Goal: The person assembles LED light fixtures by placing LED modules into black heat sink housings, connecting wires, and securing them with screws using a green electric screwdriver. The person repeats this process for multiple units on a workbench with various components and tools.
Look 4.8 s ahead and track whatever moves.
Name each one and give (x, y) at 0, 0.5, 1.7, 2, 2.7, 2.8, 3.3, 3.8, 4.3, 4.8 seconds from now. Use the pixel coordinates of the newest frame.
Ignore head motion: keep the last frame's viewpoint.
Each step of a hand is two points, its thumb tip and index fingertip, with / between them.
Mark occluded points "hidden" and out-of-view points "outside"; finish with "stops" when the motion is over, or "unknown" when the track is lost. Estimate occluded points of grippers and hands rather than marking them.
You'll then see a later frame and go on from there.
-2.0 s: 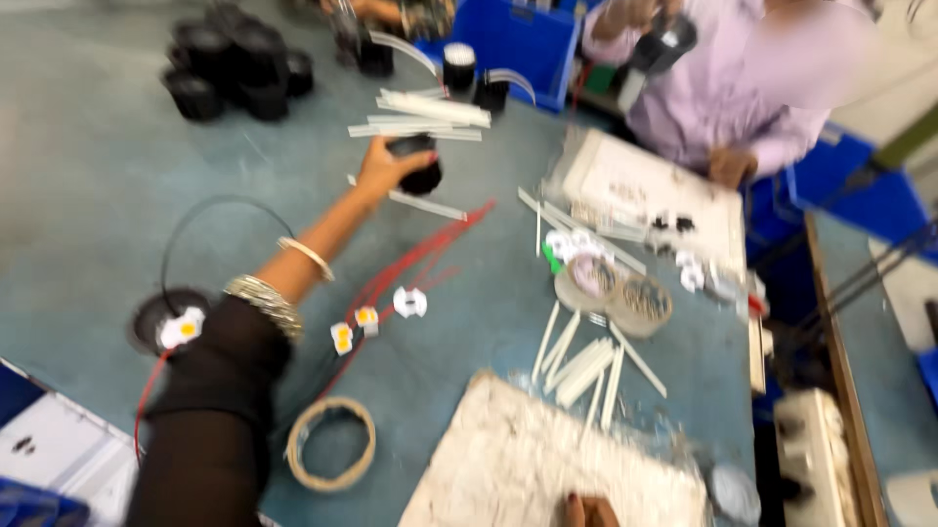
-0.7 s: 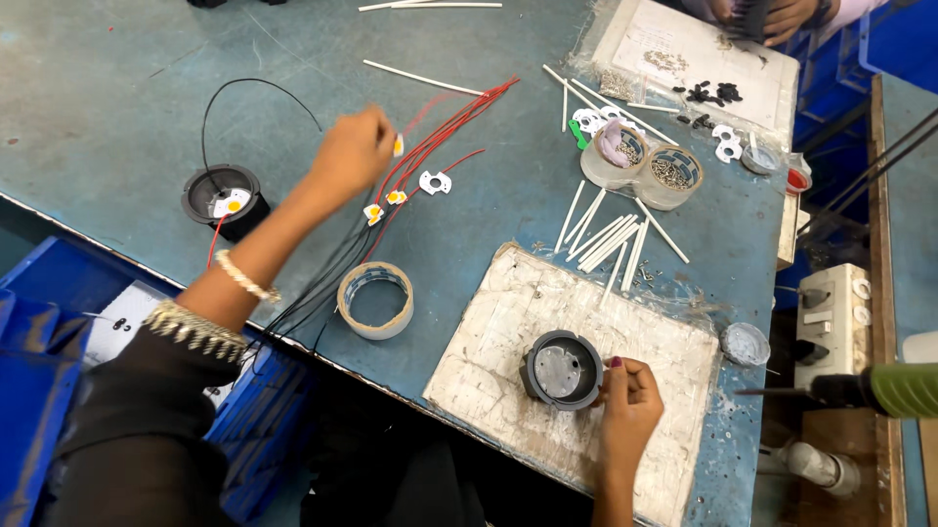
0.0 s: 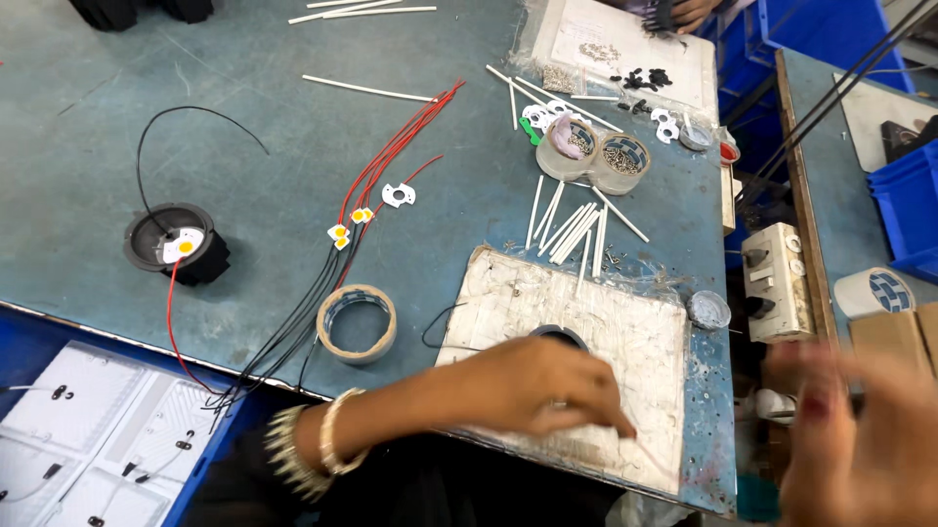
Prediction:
LED chip with red and black wires: hidden hidden hidden hidden hidden hidden (607, 321) (608, 317) (588, 369) (477, 439)
pile of white plastic LED holders: (544, 116) (529, 99) (487, 151) (454, 224) (473, 201) stops
long white sleeve tube: hidden hidden (429, 124) (399, 189) (645, 181) (661, 179) stops
left hand: (598, 428)/(631, 437) (594, 319)/(603, 318) (580, 336)/(589, 335) (578, 341)/(592, 342) (590, 322)/(610, 317) (591, 321)/(612, 317) (592, 314)/(614, 310) (591, 312)/(615, 304) (572, 355)/(603, 347) (466, 432)/(474, 428)
right hand: (808, 339)/(822, 328) (524, 92)/(531, 86) (473, 136)/(478, 120) (451, 205)/(451, 193) (651, 162)/(673, 163) (634, 134)/(646, 130) (599, 105)/(596, 102) (625, 100)/(614, 100) (674, 386)/(666, 366) (729, 297)/(731, 284)

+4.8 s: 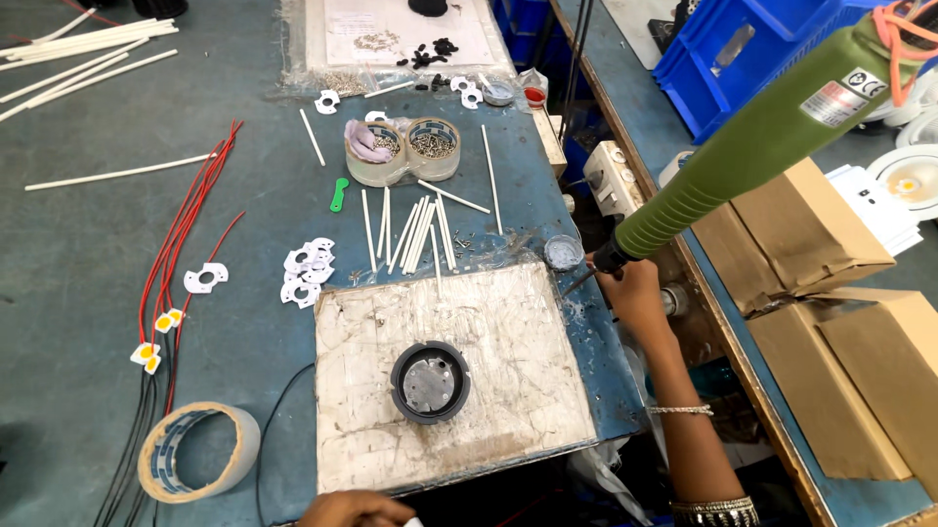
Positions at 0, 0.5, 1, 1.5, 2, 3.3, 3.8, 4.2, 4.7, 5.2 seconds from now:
LED chip with red and black wires: (412, 523) (470, 506) (538, 487) (554, 445) (556, 446) (552, 417) stops
thin paste applicator stick: hidden hidden (580, 250) (581, 252) (582, 252) (587, 306) (579, 400) (570, 418) (560, 435) (586, 456)
left hand: (396, 523)/(406, 511) outside/(392, 526) (521, 491)/(522, 485) (536, 448)/(539, 443) (537, 449)/(543, 443) (536, 424)/(545, 427) stops
right hand: (595, 272)/(593, 259) (600, 252)/(601, 249) (587, 248)/(585, 245) (595, 244)/(593, 247) (593, 246)/(593, 246) (609, 307)/(602, 306) (610, 400)/(603, 392) (592, 434)/(592, 424) (571, 458)/(569, 449) (592, 453)/(591, 444)

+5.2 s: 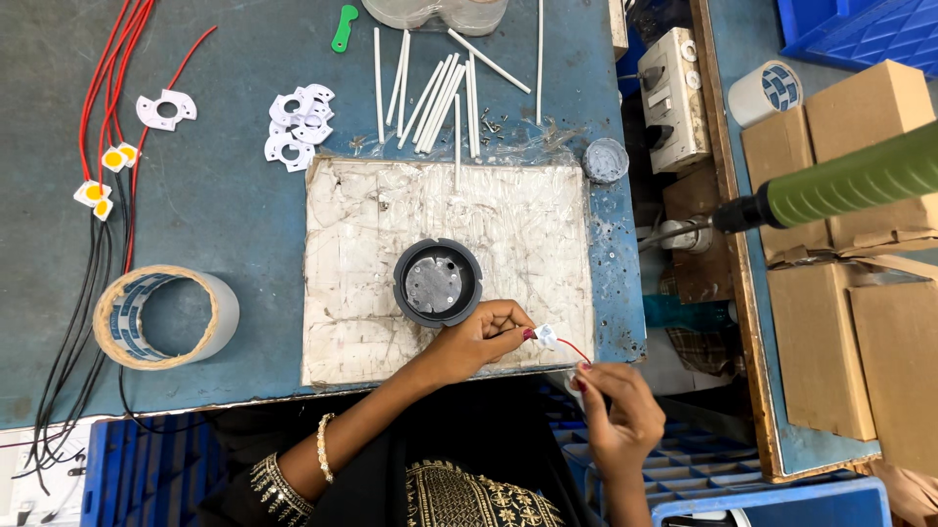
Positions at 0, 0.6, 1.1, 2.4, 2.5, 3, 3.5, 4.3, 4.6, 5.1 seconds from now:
thin paste applicator stick: (575, 379) (555, 349) (560, 356) (563, 348) (563, 348) (572, 353) (559, 356) (634, 247) (618, 173) (615, 172)
right hand: (581, 378)/(584, 370) (569, 374)/(571, 363) (577, 377)/(571, 367) (583, 370)/(583, 355) (586, 365)/(585, 352) (586, 365)/(587, 350) (565, 382)/(573, 372) (647, 260)/(643, 254) (635, 176)/(637, 168) (633, 168)/(632, 165)

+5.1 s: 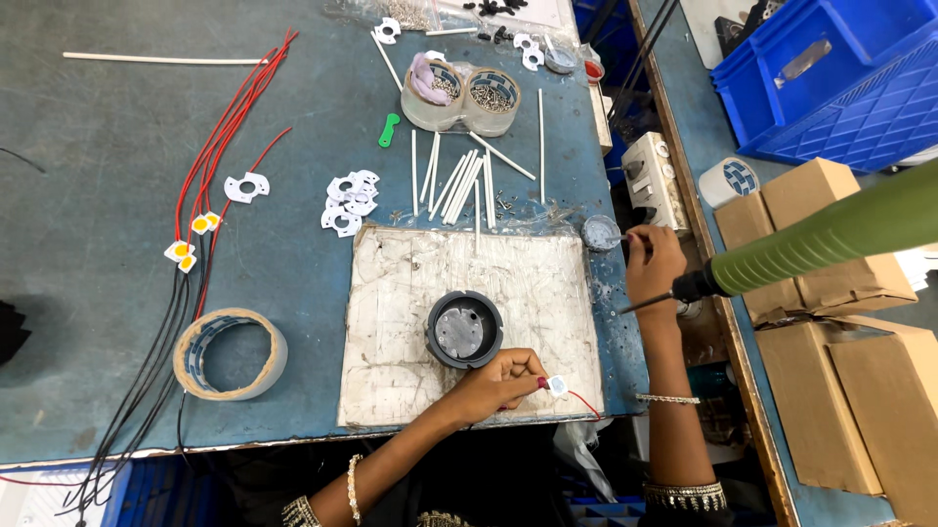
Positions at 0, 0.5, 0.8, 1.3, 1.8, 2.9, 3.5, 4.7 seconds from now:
LED chip with red and black wires: (557, 385) (556, 384) (555, 379) (555, 378) (554, 377) (551, 378) (551, 377) (490, 372)
thin paste applicator stick: (617, 239) (608, 249) (605, 263) (581, 386) (568, 391) (578, 388) (626, 239) (628, 258)
left hand: (543, 383)/(539, 388) (542, 380)/(539, 387) (542, 376)/(540, 385) (540, 375)/(540, 381) (540, 372)/(538, 381) (538, 375)/(537, 382) (539, 377)/(534, 383) (470, 378)/(473, 363)
right hand: (632, 235)/(631, 232) (623, 256)/(622, 253) (629, 270)/(622, 268) (596, 410)/(605, 400) (576, 416)/(579, 412) (597, 413)/(600, 406) (637, 244)/(638, 241) (538, 406)/(504, 373)

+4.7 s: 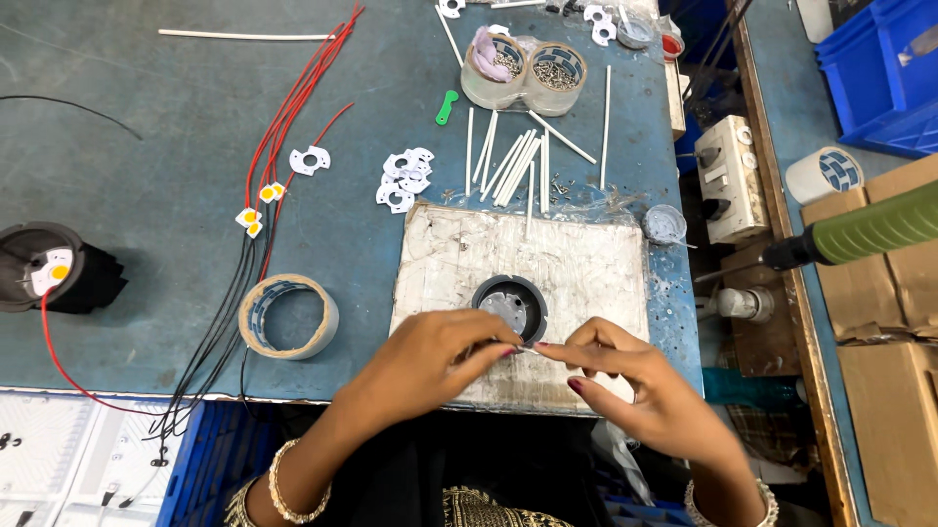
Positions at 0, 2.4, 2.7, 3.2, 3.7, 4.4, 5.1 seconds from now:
black heat sink housing: (509, 307) (509, 307) (516, 330) (509, 322) (509, 322) (507, 325) (506, 337)
LED chip with red and black wires: (528, 350) hidden (502, 329) stops
white plastic LED holder: hidden (426, 164) (461, 193) (506, 320) (507, 328) (505, 332) (502, 345)
left hand: (508, 352)/(511, 339) (477, 362)/(468, 362) (484, 371)/(475, 371) (494, 435)/(488, 431) (492, 327)/(499, 308) (486, 341)/(506, 315) (482, 343)/(503, 320)
right hand: (574, 389)/(541, 353) (408, 171)/(426, 144) (468, 220)/(473, 171) (511, 351)/(491, 301) (609, 302)/(605, 287) (587, 323)/(584, 315) (585, 321)/(584, 312)

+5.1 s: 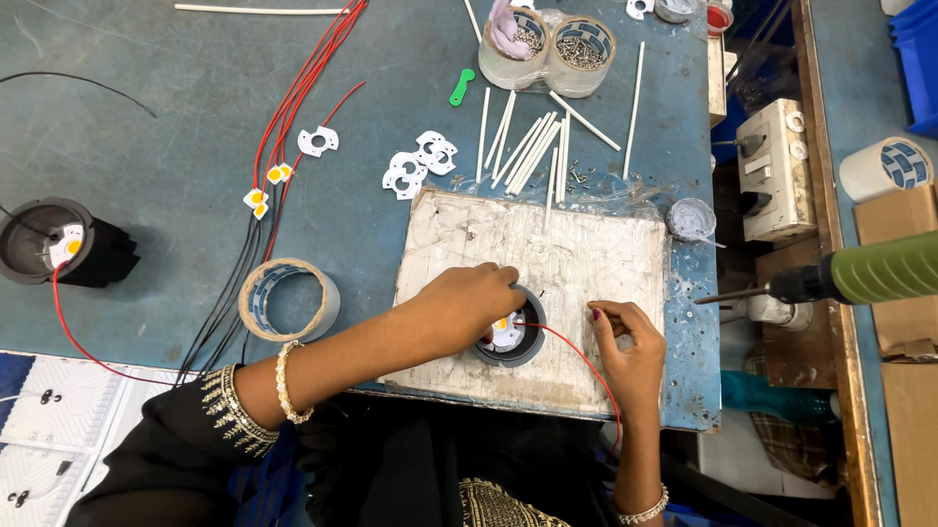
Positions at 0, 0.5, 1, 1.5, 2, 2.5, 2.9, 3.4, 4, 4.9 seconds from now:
white plastic LED holder: (506, 334) (505, 333) (504, 334) (507, 331) (512, 329) (514, 332) (505, 332) (515, 323) (505, 314) (508, 321)
green electric screwdriver: (871, 269) (871, 269) (871, 269) (871, 269) (871, 269) (871, 269) (871, 269) (871, 269) outside outside
right hand: (595, 314)/(594, 305) (597, 313)/(595, 304) (597, 311)/(594, 301) (597, 311)/(595, 302) (500, 238)/(494, 224) (480, 232)/(479, 224) (482, 223)/(486, 217) (679, 305)/(673, 295) (688, 284)/(681, 278) (686, 297)/(694, 291)

